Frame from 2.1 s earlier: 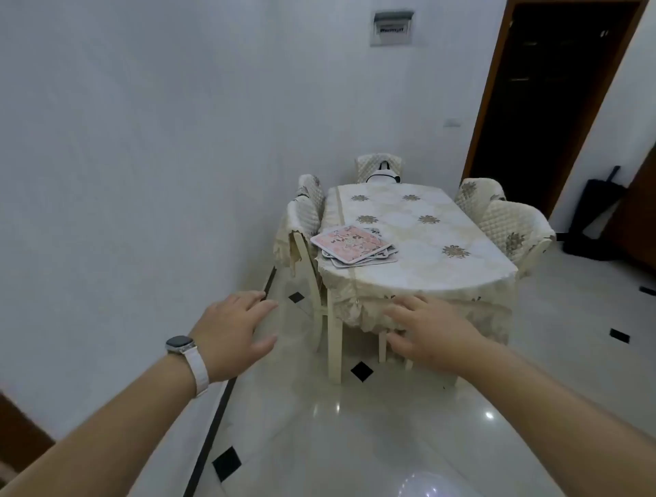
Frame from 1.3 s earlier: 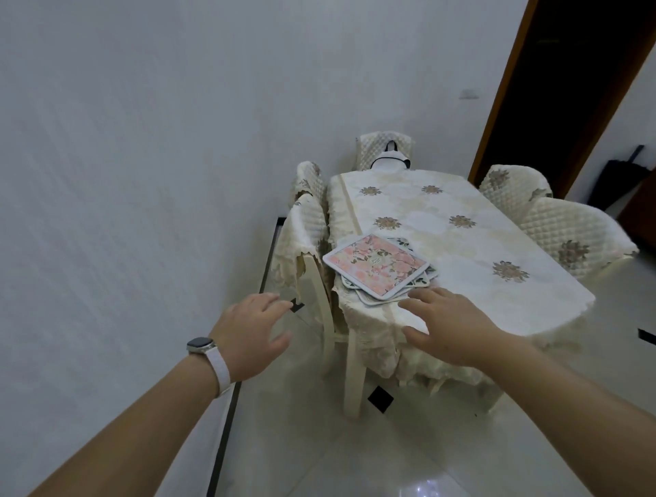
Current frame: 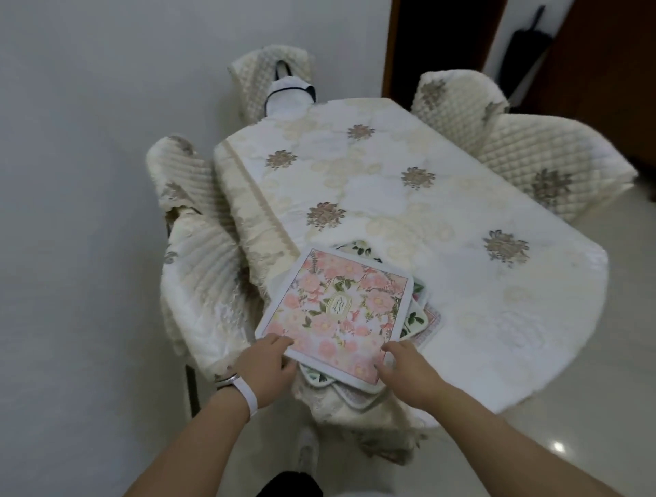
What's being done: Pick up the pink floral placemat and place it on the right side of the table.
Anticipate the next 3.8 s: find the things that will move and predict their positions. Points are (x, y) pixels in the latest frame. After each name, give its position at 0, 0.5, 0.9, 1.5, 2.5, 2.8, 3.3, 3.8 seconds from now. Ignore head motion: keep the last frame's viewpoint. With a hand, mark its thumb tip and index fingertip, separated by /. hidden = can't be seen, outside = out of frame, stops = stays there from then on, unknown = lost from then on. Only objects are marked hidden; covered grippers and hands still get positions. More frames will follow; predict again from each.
pink floral placemat: (337, 309) (341, 311) (342, 315) (366, 320) outside outside outside outside
left hand: (293, 357)/(292, 340) (285, 308)/(284, 297) (284, 306)/(278, 290) (312, 295)/(313, 289) outside outside outside outside
right hand: (377, 364)/(382, 347) (384, 336)/(391, 331) (385, 337)/(385, 341) (414, 349)/(411, 342) outside outside outside outside

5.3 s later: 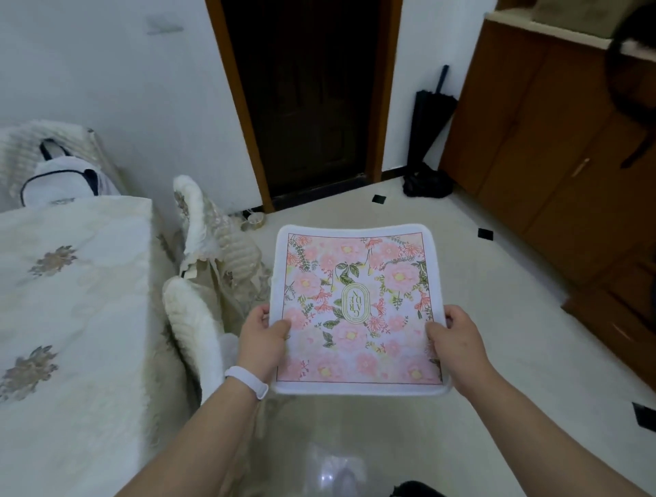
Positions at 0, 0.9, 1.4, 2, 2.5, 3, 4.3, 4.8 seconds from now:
pink floral placemat: (356, 305) (317, 183) (261, 152) (202, 130) (176, 125) (130, 135) (27, 200) (2, 210)
left hand: (286, 321)/(283, 313) (277, 209)/(273, 204) (229, 168)/(225, 163) (173, 151)/(169, 149) (157, 141)/(154, 143) (121, 151)/(116, 153) (36, 219)/(28, 223) (32, 219)/(29, 222)
right hand: (433, 325)/(427, 317) (363, 179)/(359, 176) (302, 150)/(298, 147) (239, 121)/(233, 118) (202, 115)/(199, 115) (153, 124)/(150, 123) (37, 180)/(33, 182) (20, 192)/(16, 194)

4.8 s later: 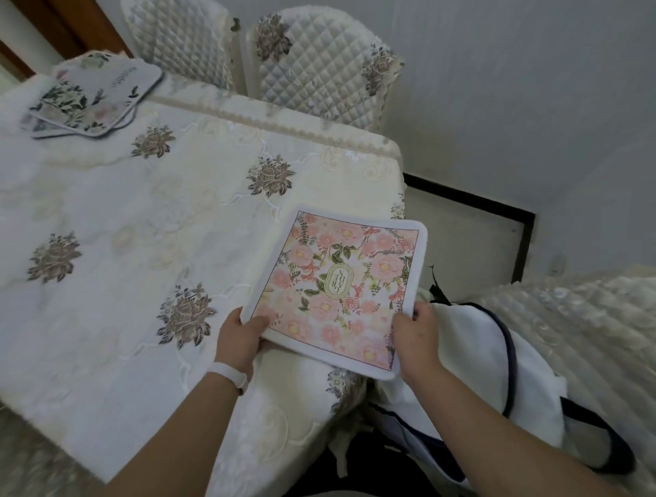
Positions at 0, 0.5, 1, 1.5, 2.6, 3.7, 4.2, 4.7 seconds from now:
pink floral placemat: (338, 285) (321, 267) (307, 272) (328, 279) (318, 288) (318, 290) stops
left hand: (268, 319)/(268, 313) (299, 334)/(288, 312) (264, 335)/(257, 311) (258, 294)/(255, 279) (245, 345)/(243, 301) (242, 340)/(245, 312) (232, 352)/(235, 327) outside/(119, 471)
right hand: (400, 320)/(396, 312) (343, 323)/(347, 316) (386, 300)/(387, 290) (370, 361)/(376, 361) (358, 383)/(385, 341) (360, 388)/(384, 350) (372, 396)/(378, 371) (266, 442)/(266, 397)

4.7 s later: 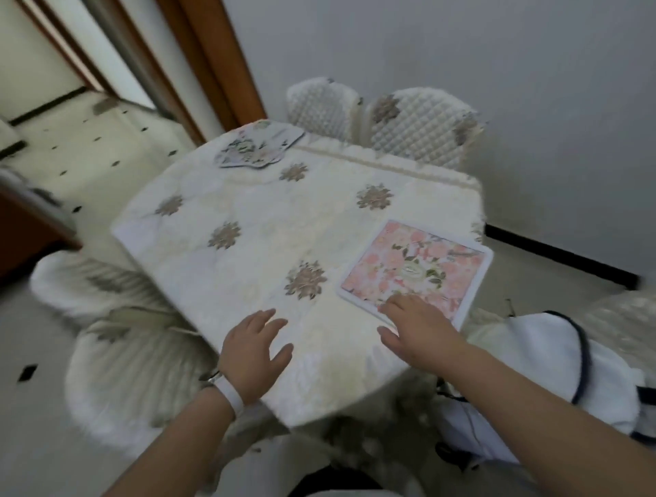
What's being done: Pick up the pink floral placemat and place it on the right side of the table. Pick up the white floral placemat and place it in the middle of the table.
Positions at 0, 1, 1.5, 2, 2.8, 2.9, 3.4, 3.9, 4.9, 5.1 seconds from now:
left hand: (290, 347)/(283, 329) outside outside outside outside outside outside outside (28, 150)/(40, 148) (49, 141)/(60, 139)
right hand: (379, 324)/(377, 306) outside outside outside outside outside outside outside (45, 147)/(57, 144) (57, 138)/(69, 135)

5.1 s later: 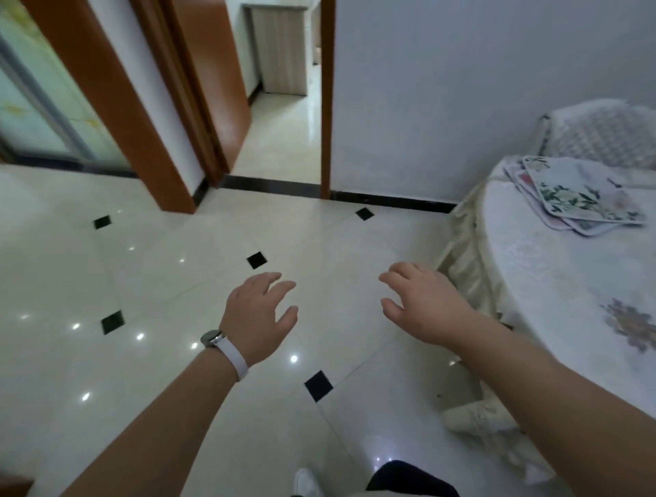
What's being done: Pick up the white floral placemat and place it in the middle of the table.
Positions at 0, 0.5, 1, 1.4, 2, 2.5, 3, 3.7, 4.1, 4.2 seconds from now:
white floral placemat: (582, 190) (582, 190) (582, 190) (582, 190) (582, 190) (571, 188) (568, 194) (566, 189) (574, 179) (579, 177)
left hand: (292, 309)/(289, 291) (361, 220)/(358, 212) (434, 149)/(431, 145) (440, 124)/(443, 125) (477, 112)/(483, 116) (518, 133)/(518, 140) (545, 146)/(546, 149) (562, 148)/(565, 150) (571, 139)/(577, 139) (575, 137)/(584, 136)
right hand: (384, 296)/(380, 274) (428, 228)/(428, 219) (491, 171)/(491, 171) (493, 150)/(501, 152) (514, 146)/(525, 149) (557, 179)/(567, 187) (575, 191)/(587, 203) (567, 184)/(574, 190) (573, 170)/(580, 172) (575, 166)/(580, 169)

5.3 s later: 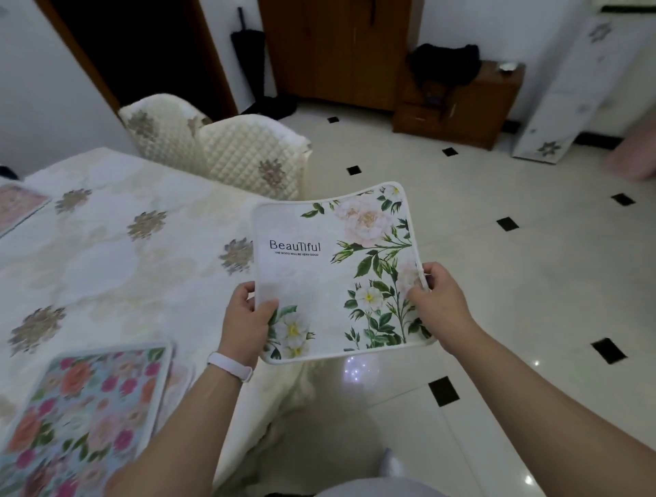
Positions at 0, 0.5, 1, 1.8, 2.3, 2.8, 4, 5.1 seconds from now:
white floral placemat: (340, 275) (394, 233) (396, 159) (384, 103) (345, 81) (284, 66) (191, 71) (102, 135)
left hand: (273, 302)/(267, 292) (342, 248)/(336, 239) (352, 170)/(348, 161) (354, 104)/(351, 95) (323, 80)/(319, 72) (263, 68)/(258, 61) (189, 57)/(183, 51) (118, 120)/(109, 120)
right hand: (413, 287)/(409, 275) (467, 243)/(464, 231) (449, 150)/(446, 143) (427, 88)/(426, 86) (384, 60)/(383, 54) (311, 41)/(309, 37) (208, 39)/(204, 36) (95, 90)/(87, 89)

